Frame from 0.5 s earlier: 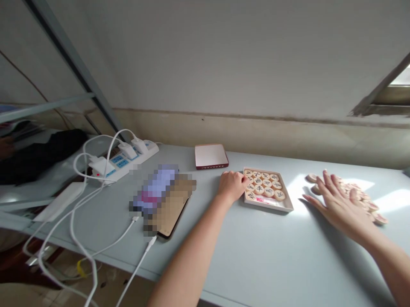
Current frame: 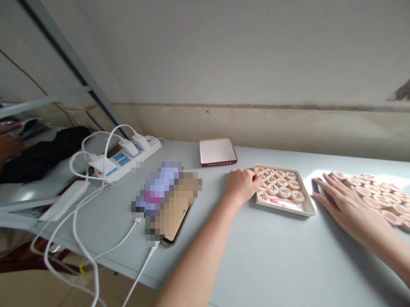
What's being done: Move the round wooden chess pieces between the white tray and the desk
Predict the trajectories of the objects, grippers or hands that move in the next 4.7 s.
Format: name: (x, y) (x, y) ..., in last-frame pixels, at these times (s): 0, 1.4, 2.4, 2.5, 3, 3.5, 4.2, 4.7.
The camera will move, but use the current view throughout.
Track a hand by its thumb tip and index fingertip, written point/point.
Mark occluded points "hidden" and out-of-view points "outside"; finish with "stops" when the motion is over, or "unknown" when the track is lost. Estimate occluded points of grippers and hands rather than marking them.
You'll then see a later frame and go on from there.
left hand: (257, 176)/(254, 184) (274, 194)/(255, 196) (273, 193)/(255, 196) (273, 192)/(255, 196) (276, 190)/(255, 193) (272, 189)/(255, 192) (163, 244)/(164, 226) (158, 247)/(160, 228)
right hand: (316, 194)/(314, 179) (290, 207)/(278, 196) (290, 207)/(274, 198) (291, 208)/(273, 198) (298, 199)/(295, 204) (305, 200)/(302, 204) (314, 200)/(309, 202) (314, 200)/(310, 201)

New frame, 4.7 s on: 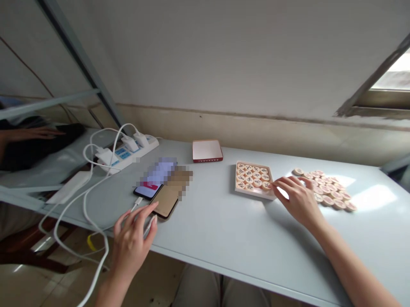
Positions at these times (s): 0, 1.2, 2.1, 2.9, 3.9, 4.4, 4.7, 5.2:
round wooden chess piece: hidden hidden hidden hidden (318, 194) (270, 183) (261, 188) (260, 189)
left hand: (156, 219)/(158, 205) (166, 207)/(167, 192) (166, 206)/(165, 191) (167, 208)/(167, 193) (243, 165)/(247, 162) (244, 164)/(247, 159) (244, 166)/(248, 163) (244, 166)/(247, 163)
right hand: (274, 185)/(273, 188) (274, 186)/(273, 190) (283, 186)/(270, 180) (283, 186)/(271, 181) (320, 198)/(315, 194) (272, 188)/(265, 182) (269, 190)/(259, 188) (272, 189)/(270, 192)

